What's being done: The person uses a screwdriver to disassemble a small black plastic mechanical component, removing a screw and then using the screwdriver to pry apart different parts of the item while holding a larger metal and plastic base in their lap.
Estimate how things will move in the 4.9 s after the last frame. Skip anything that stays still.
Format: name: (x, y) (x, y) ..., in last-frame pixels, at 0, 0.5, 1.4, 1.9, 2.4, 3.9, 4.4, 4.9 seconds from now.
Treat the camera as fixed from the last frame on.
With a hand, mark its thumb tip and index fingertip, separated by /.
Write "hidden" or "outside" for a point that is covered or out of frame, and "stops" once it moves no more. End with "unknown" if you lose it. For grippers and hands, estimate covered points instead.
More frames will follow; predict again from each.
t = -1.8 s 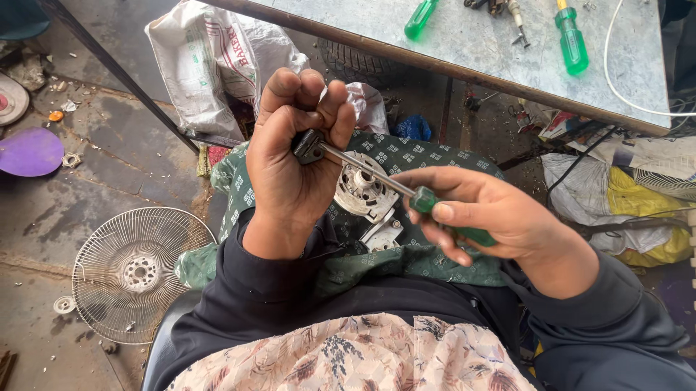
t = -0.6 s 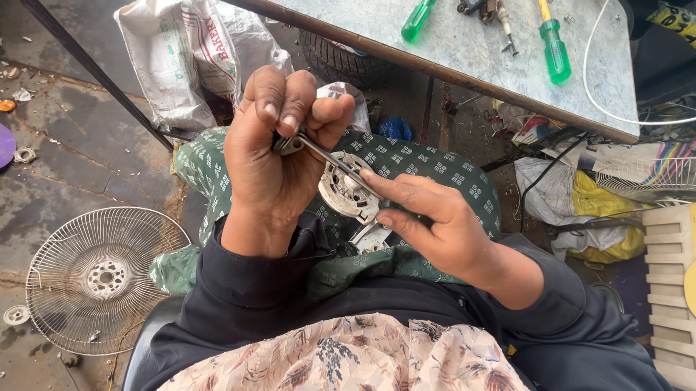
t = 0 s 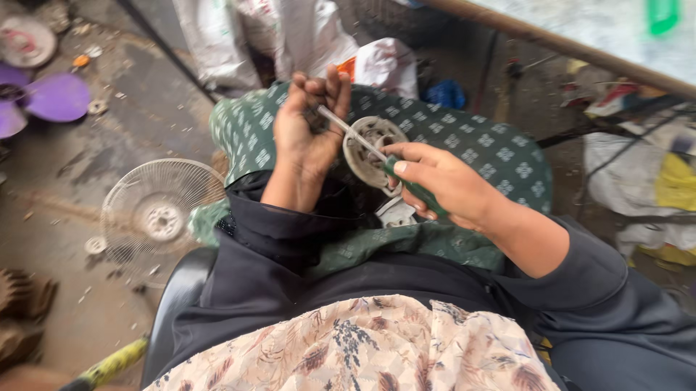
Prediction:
small black mechanical component: (314, 117) (316, 126) (323, 126) (318, 133) (322, 133) (318, 130) (314, 119) (377, 154)
large green screwdriver with bare steel shaft: (383, 159) (376, 171) (375, 170) (373, 171) (366, 159) (371, 164) (392, 180) (450, 155)
left hand: (317, 92)/(301, 79) (321, 111)/(308, 77) (317, 104)/(320, 82) (305, 100)/(307, 109) (307, 98)/(311, 108) (306, 98)/(306, 107) (276, 74)/(310, 60) (348, 105)/(417, 83)
right hand: (395, 166)/(377, 150) (392, 183)/(375, 169) (383, 173)/(363, 161) (379, 181)/(362, 158) (385, 189)/(372, 157) (388, 196)/(363, 159) (405, 204)/(395, 173) (435, 195)/(450, 167)

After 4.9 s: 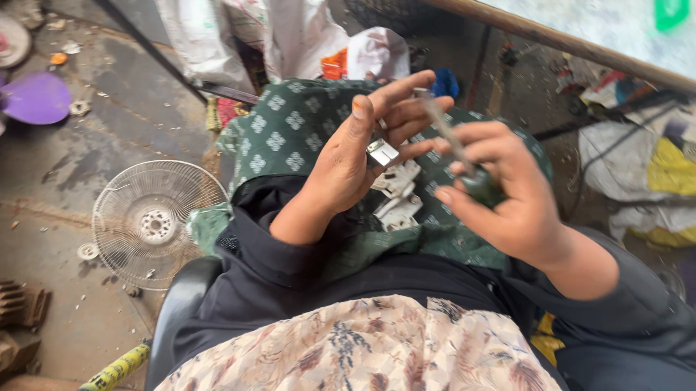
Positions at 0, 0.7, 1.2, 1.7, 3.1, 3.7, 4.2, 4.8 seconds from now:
small black mechanical component: (382, 152) (411, 164) (413, 161) (387, 147) (346, 130) (346, 130) (341, 130) (340, 125)
large green screwdriver with bare steel shaft: (459, 152) (458, 119) (453, 142) (441, 143) (411, 178) (413, 178) (408, 186) (404, 185)
left hand: (352, 101)/(424, 76) (381, 109)/(426, 108) (407, 130)/(423, 100) (388, 110)/(401, 77) (335, 82)/(354, 76) (315, 89)/(343, 65) (314, 83)/(341, 62) (339, 99)/(335, 67)
right hand: (442, 194)/(459, 165) (435, 160)/(448, 139) (424, 170)/(438, 160) (423, 179)/(424, 156) (423, 208)/(398, 159) (425, 209)/(402, 156) (423, 216)/(394, 168) (416, 213)/(393, 165)

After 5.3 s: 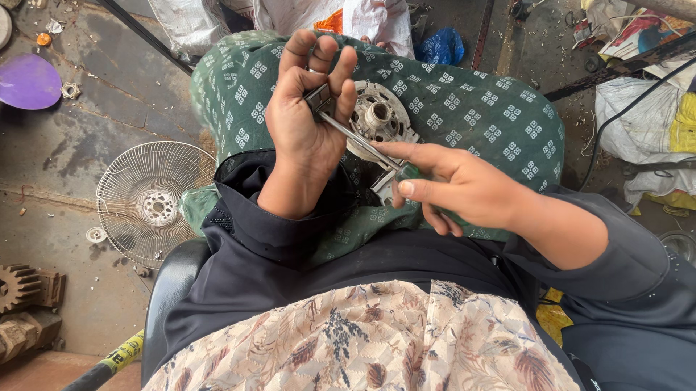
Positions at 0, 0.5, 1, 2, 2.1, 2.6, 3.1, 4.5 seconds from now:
small black mechanical component: (320, 101) (308, 105) (297, 101) (303, 104) (305, 107) (302, 105) (291, 98) (290, 100)
large green screwdriver with bare steel shaft: (389, 163) (377, 163) (336, 134) (380, 161) (379, 162) (361, 148) (337, 132) (331, 135)
left hand: (315, 72)/(308, 25) (299, 72)/(293, 79) (282, 69)/(282, 80) (291, 73)/(287, 78) (294, 72)/(288, 80) (288, 71)/(285, 85) (270, 68)/(276, 77) (272, 73)/(273, 80)
right hand: (405, 185)/(378, 143) (379, 182)/(354, 142) (358, 177)/(343, 127) (387, 164)/(359, 144) (386, 157)/(358, 143) (365, 161)/(349, 135) (364, 176)/(342, 136) (354, 175)/(337, 133)

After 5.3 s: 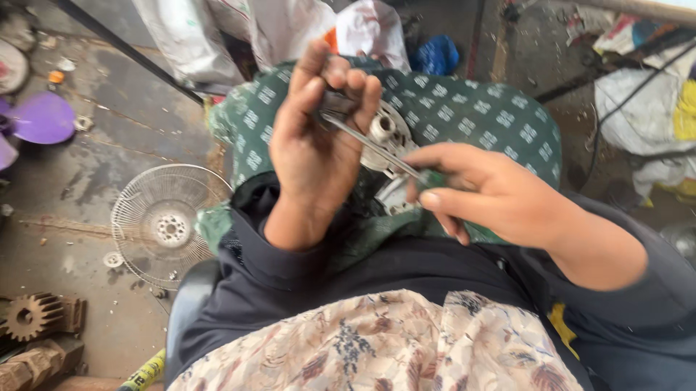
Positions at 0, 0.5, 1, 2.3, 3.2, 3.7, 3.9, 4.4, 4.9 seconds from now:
small black mechanical component: (335, 106) (347, 119) (351, 132) (319, 104) (323, 126) (318, 126) (320, 123) (297, 122) (301, 126)
large green screwdriver with bare steel shaft: (411, 172) (443, 178) (447, 177) outside outside stops
small green screwdriver with yellow collar: hidden hidden hidden outside outside outside outside (367, 158) (378, 159)
left hand: (313, 85)/(322, 49) (321, 100)/(333, 78) (336, 116)/(359, 108) (303, 93)/(306, 86) (306, 89)/(316, 78) (304, 88)/(317, 55) (289, 89)/(311, 60) (292, 94)/(268, 39) (297, 95)/(269, 31)
right hand: (431, 199)/(403, 165) (465, 210)/(444, 167) (464, 207)/(444, 166) outside outside outside outside (378, 194)/(357, 156) (384, 188)/(357, 148)

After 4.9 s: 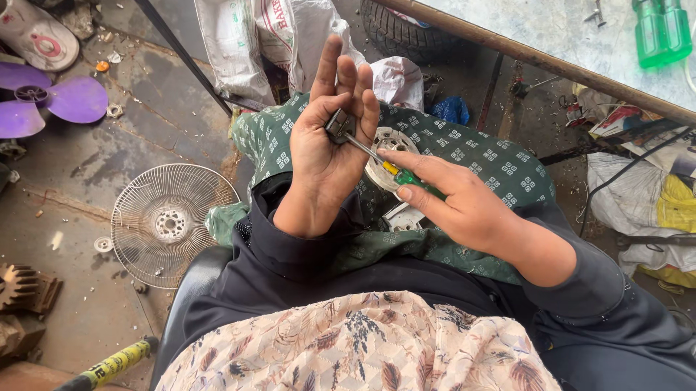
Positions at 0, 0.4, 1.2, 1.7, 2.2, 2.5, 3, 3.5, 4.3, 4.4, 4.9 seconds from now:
small black mechanical component: (339, 126) (342, 128) (330, 137) (329, 131) (331, 116) (350, 111) (371, 176) (365, 162) (365, 185) (365, 185) (365, 149)
small green screwdriver with yellow collar: (396, 172) (398, 174) (377, 180) (349, 154) (372, 157) (396, 176) (403, 215) (406, 204) (381, 224) (381, 223) (397, 195)
left hand: (342, 99)/(331, 42) (345, 98)/(335, 40) (321, 99)/(316, 115) (320, 101)/(316, 110) (324, 82)/(318, 89) (349, 53)/(330, 90) (352, 132)/(349, 172) (351, 118)/(338, 154) (335, 135)/(332, 180) (335, 141)/(332, 180) (361, 146)/(346, 178)
right hand: (403, 190)/(385, 152) (405, 193)/(386, 156) (380, 188)/(360, 160) (367, 186)/(355, 153) (391, 160)/(368, 149) (427, 188)/(389, 155) (435, 235)/(408, 194) (433, 227)/(407, 193) (414, 240)/(387, 209) (414, 237)/(384, 210) (417, 212)/(400, 192)

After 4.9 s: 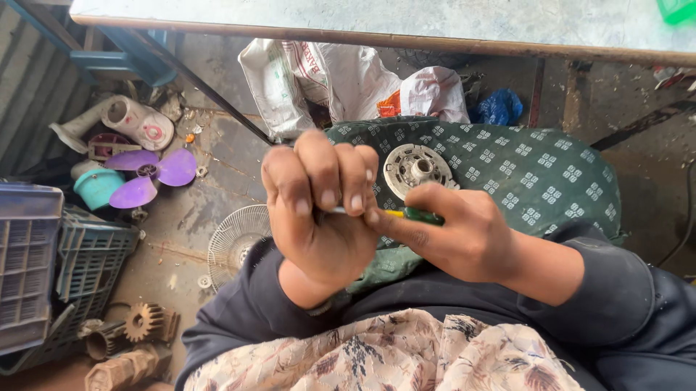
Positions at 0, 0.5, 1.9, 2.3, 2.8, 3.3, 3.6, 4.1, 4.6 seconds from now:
small black mechanical component: (327, 183) (335, 159) (376, 180) (360, 174) (298, 240) (321, 230) (335, 224) (359, 214) (362, 155)
small green screwdriver with yellow collar: (399, 214) (452, 191) (453, 171) (497, 172) (524, 171) (431, 171) (421, 169) (445, 13) (445, 13)
left hand: (293, 186)/(300, 209) (309, 106)/(331, 101) (375, 123)/(406, 98) (354, 120)/(371, 111) (338, 250)/(333, 240) (322, 367)/(343, 348) (334, 374)/(366, 353) (371, 168)/(404, 146) (337, 104)/(369, 80)
right hand: (404, 228)/(370, 213) (457, 199)/(450, 162) (480, 166)/(455, 138) (470, 181)/(448, 145) (466, 200)/(463, 147) (449, 186)/(449, 132) (444, 182)/(443, 129) (529, 9)/outside outside

